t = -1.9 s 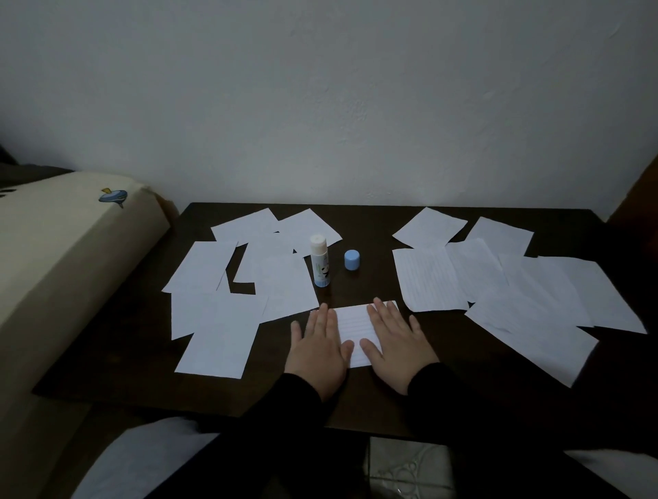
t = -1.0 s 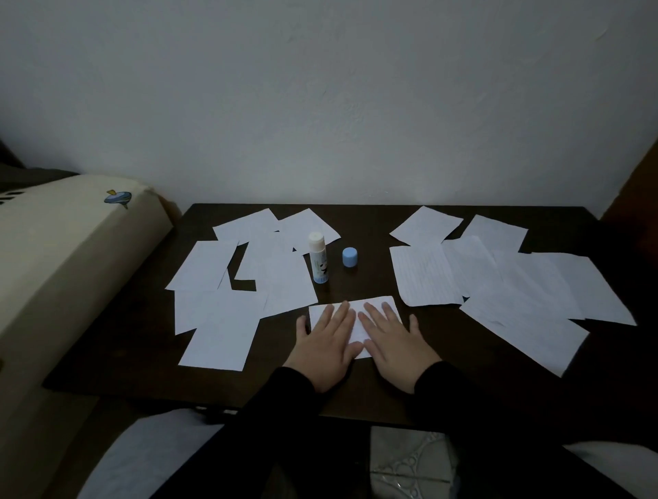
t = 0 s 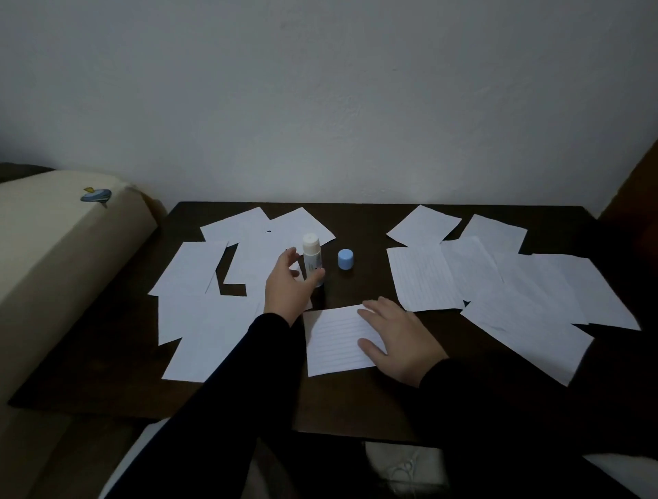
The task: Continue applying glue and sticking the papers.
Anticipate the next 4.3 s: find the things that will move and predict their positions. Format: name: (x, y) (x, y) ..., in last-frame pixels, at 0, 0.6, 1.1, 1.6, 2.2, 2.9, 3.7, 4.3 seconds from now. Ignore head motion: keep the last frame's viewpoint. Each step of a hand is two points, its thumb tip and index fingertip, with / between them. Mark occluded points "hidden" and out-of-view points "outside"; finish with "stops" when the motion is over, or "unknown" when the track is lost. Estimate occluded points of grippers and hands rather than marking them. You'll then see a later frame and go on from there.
glue stick with blue base: (313, 259) (303, 278) (241, 269) (224, 285) (227, 277) (278, 245) (341, 269) (376, 274)
plain white paper sheet: (259, 288) (259, 288) (259, 288) (259, 288) (219, 269) (313, 264) (360, 256) (360, 256)
left hand: (322, 267)/(293, 248) (313, 277)/(296, 265) (252, 264)/(238, 261) (233, 279)/(225, 281) (235, 273)/(227, 274) (287, 241)/(274, 240) (344, 257)/(337, 257) (384, 277)/(380, 262)
right hand: (356, 334)/(356, 302) (360, 346)/(366, 315) (309, 306)/(325, 297) (291, 297)/(314, 280) (303, 282)/(308, 279) (360, 276)/(357, 256) (386, 299)/(383, 280) (386, 295)/(381, 280)

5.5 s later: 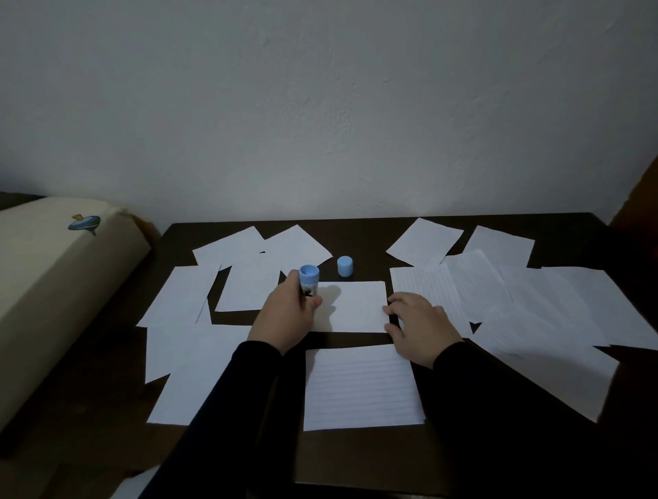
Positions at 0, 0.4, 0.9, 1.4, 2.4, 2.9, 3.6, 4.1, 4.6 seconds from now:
glue stick with blue base: (309, 290) (298, 270) (368, 260) (325, 260) (302, 277) (329, 290) (349, 305) (313, 297) (324, 253)
left hand: (318, 291)/(310, 284) (318, 275)/(294, 256) (374, 272)/(366, 247) (328, 271)/(326, 255) (318, 284)/(297, 263) (346, 299)/(327, 272) (355, 321)/(358, 291) (323, 310)/(322, 282) (340, 260)/(322, 240)
right hand: (384, 321)/(381, 302) (381, 319)/(381, 303) (375, 315)/(378, 286) (375, 314)/(378, 286) (375, 315)/(378, 296) (366, 308)/(367, 299) (374, 325)/(364, 306) (374, 324)/(363, 301) (365, 307)/(357, 286)

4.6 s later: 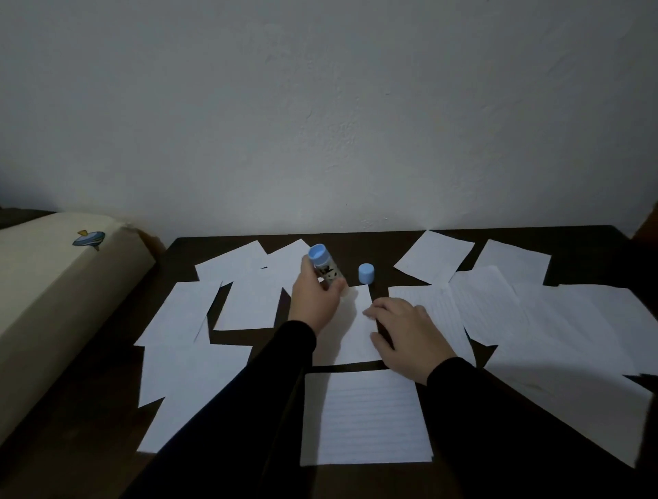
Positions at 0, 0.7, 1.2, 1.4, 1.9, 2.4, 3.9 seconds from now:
glue stick with blue base: (327, 270) (350, 265) (309, 272) (284, 256) (274, 289) (277, 303) (275, 304)
plain white paper sheet: (345, 326) (345, 326) (345, 326) (345, 326) (345, 326) (345, 326) (358, 339)
left hand: (343, 278)/(324, 256) (356, 279)/(349, 257) (319, 283)/(310, 261) (300, 269)/(262, 228) (287, 293)/(270, 280) (290, 305)/(270, 295) (360, 314)/(341, 287)
right hand: (368, 328)/(361, 305) (362, 331)/(364, 301) (364, 332)/(363, 302) (366, 332)/(365, 303) (358, 343)/(368, 315) (360, 342)/(371, 315) (411, 348)/(452, 303)

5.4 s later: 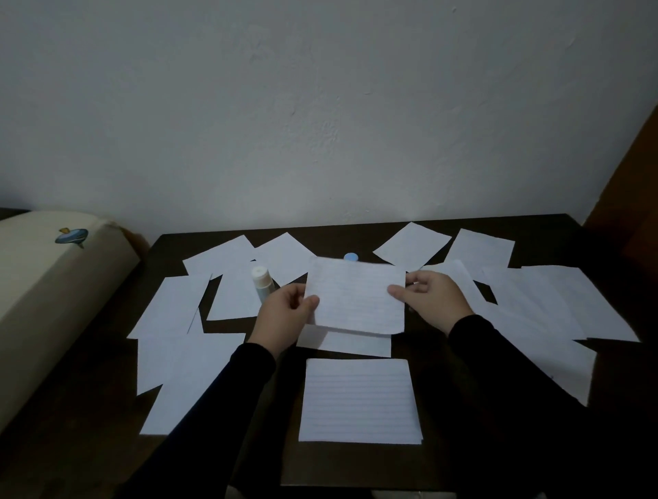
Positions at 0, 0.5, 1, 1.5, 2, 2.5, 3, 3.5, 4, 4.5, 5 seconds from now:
glue stick with blue base: (266, 290) (266, 290) (266, 290) (266, 290) (266, 290) (266, 290) (266, 290) (266, 290) (267, 292) (268, 289) (251, 310)
lined white paper sheet: (355, 295) (348, 321) (350, 324) (348, 324) (348, 324) (348, 324) (348, 324) (348, 324) (348, 324) (344, 306) (362, 365)
left hand: (315, 293)/(317, 290) (310, 311)/(302, 304) (311, 315)/(304, 309) (350, 318)/(351, 292) (346, 321)/(337, 295) (324, 336)/(316, 304) (344, 333)/(346, 307) (307, 324)/(298, 317) (279, 296)/(257, 283) (279, 292)/(260, 279) (266, 315)/(243, 301)
right hand: (387, 287)/(395, 284) (376, 308)/(391, 308) (376, 311)/(393, 305) (346, 321)/(346, 296) (353, 326)/(360, 299) (377, 338)/(384, 306) (354, 340)/(352, 310) (361, 331)/(375, 299) (356, 333)/(376, 292) (371, 302)/(366, 278) (383, 358)/(388, 323)

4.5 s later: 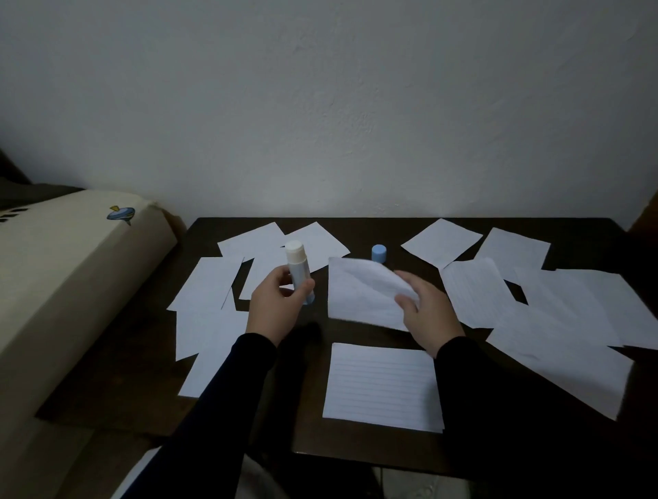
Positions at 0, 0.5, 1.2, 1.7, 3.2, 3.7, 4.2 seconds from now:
glue stick with blue base: (300, 272) (285, 289) (280, 300) (216, 297) (223, 262) (311, 253) (337, 259)
lined white paper sheet: (371, 294) (386, 351) (371, 347) (393, 354) stops
plain white paper sheet: (218, 350) (218, 350) (218, 350) (218, 350) (226, 352) (351, 299) (385, 283)
left hand: (310, 276)/(293, 263) (298, 295)/(276, 281) (291, 307)/(273, 292) (224, 301)/(209, 292) (229, 263)/(221, 259) (317, 250)/(309, 250) (342, 259)/(336, 259)
right hand: (399, 292)/(395, 268) (407, 347)/(414, 314) (360, 370)/(367, 334) (271, 342)/(275, 323) (257, 310)/(265, 313) (393, 286)/(393, 294) (416, 281)/(421, 294)

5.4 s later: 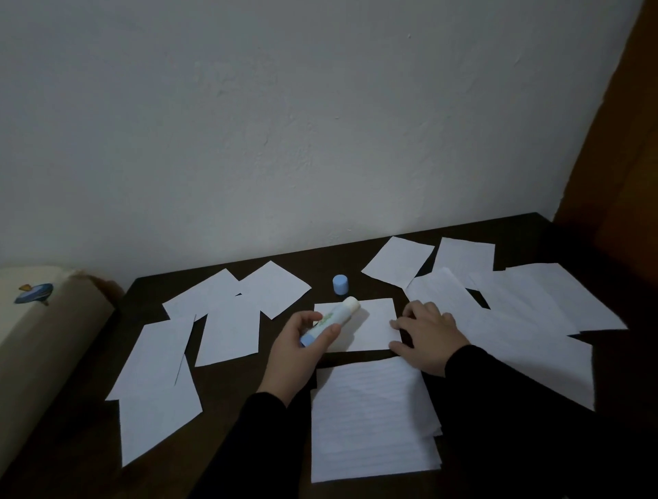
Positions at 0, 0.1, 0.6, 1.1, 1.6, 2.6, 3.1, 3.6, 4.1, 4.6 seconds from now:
glue stick with blue base: (330, 321) (327, 317) (347, 306) (383, 317) (362, 317) (289, 291) (372, 274) (373, 280) (347, 282) (292, 288)
left hand: (338, 323)/(326, 316) (335, 315)/(323, 313) (356, 303)/(344, 299) (393, 323)/(388, 298) (371, 326)/(366, 297) (303, 286)/(282, 281) (384, 282)/(373, 272) (382, 289)/(373, 275) (358, 293)/(349, 272) (304, 293)/(287, 277)

